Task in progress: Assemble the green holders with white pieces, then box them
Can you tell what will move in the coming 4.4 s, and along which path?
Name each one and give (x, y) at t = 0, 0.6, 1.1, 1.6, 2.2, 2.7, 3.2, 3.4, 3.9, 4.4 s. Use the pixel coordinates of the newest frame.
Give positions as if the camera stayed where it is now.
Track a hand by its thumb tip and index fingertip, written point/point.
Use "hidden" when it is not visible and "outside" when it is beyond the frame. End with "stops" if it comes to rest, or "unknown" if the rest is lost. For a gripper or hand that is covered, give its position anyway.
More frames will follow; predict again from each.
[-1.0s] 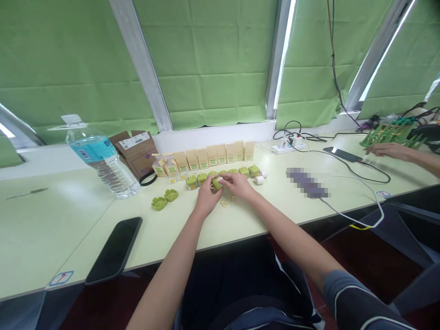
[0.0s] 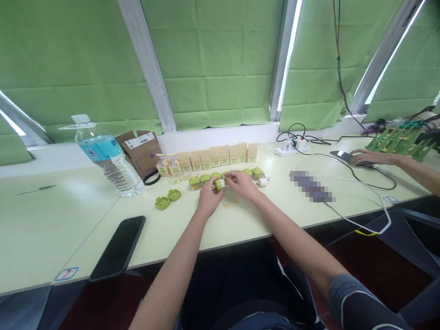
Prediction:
small clear plastic box: hidden hidden hidden (204, 162) (230, 179) (231, 181) (229, 183) stops
right hand: (228, 179)/(223, 177) (200, 173)/(196, 171) (199, 175)/(198, 172) (206, 161)/(206, 162) (232, 175)/(229, 170) (228, 181)/(229, 177) (226, 183)/(225, 178) stops

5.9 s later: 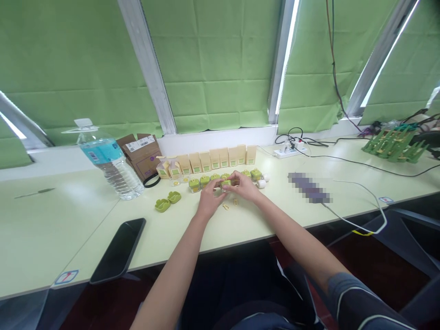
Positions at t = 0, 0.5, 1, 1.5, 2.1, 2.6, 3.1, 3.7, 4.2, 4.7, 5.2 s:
green holder: (174, 197) (174, 197) (174, 197) (174, 197) (174, 197) (174, 197) (176, 194) (178, 190) (212, 180) (217, 190) (219, 190)
small yellow clip: (235, 202) (235, 202) (235, 202) (235, 202) (235, 202) (235, 202) hidden hidden (235, 200) (227, 188) (223, 189)
left hand: (227, 192)/(224, 181) (228, 193)/(224, 183) (223, 192)/(224, 186) (223, 193)/(224, 190) (218, 189)/(221, 187) (225, 190)/(225, 192) (191, 186)/(190, 183) (181, 192)/(174, 186) (217, 183)/(214, 172) (222, 193)/(222, 183) (224, 194)/(222, 184)
right hand: (223, 188)/(229, 182) (223, 189)/(227, 182) (226, 190)/(224, 184) (230, 189)/(227, 181) (233, 182)/(229, 181) (234, 192)/(230, 195) (232, 205)/(236, 201) (232, 206)/(235, 202) (231, 198)/(235, 197) (226, 188)/(227, 188) (225, 191)/(224, 190)

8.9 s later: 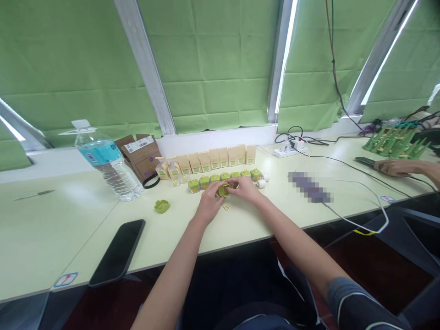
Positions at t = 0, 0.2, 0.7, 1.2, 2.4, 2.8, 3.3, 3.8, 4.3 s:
white piece: (261, 183) (261, 183) (261, 183) (261, 183) (261, 183) (261, 183) (262, 182) (263, 181) (243, 180)
right hand: (226, 189)/(222, 186) (226, 190)/(223, 187) (227, 191)/(225, 189) (226, 190)/(225, 190) (226, 189)/(225, 190) (227, 184)/(225, 187) (250, 181)/(248, 179) (263, 183)/(266, 179) (241, 181)/(239, 178)

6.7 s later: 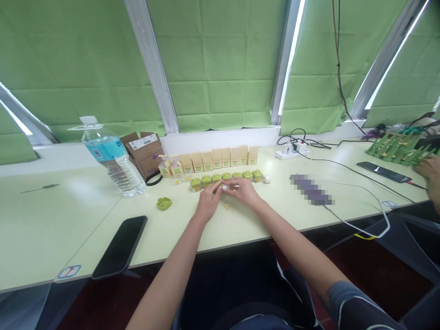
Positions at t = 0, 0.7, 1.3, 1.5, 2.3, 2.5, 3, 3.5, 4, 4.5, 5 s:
small clear plastic box: hidden hidden hidden hidden hidden hidden (187, 178) (186, 172) (186, 167) (227, 164) (235, 180)
right hand: (223, 191)/(221, 185) (222, 191)/(219, 184) (224, 192)/(220, 186) (224, 191)/(220, 187) (225, 185)/(222, 178) (223, 186)/(220, 180) (198, 175)/(197, 174) (187, 181)/(186, 176) (188, 170)/(187, 169) (226, 169)/(227, 155) (234, 184)/(232, 175)

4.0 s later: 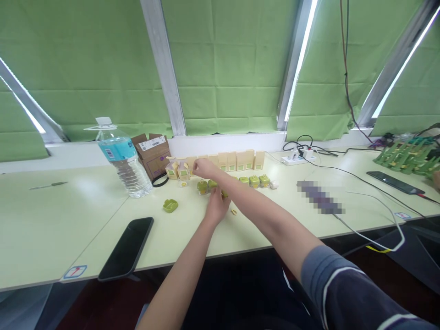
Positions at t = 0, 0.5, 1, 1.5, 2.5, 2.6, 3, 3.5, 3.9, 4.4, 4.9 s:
green holder: (225, 192) (225, 191) (226, 188) (228, 190) (232, 192) (233, 192) (235, 192) (236, 191) stops
white piece: hidden (229, 190) (230, 187) (232, 189) (236, 191) (237, 191) (239, 192) hidden hidden hidden hidden
small clear plastic box: (194, 170) (236, 168) (244, 184) (242, 187) (241, 192) (240, 192) (240, 194) (238, 195) stops
right hand: (196, 173)/(195, 172) (235, 172)/(236, 159) (242, 189)/(241, 179) (238, 189)/(238, 184) (238, 191)/(237, 186) (237, 191)/(237, 186) (237, 192)/(237, 187) (235, 196)/(238, 188) (237, 202)/(237, 186) (238, 199)/(238, 186) (236, 198)/(236, 184)

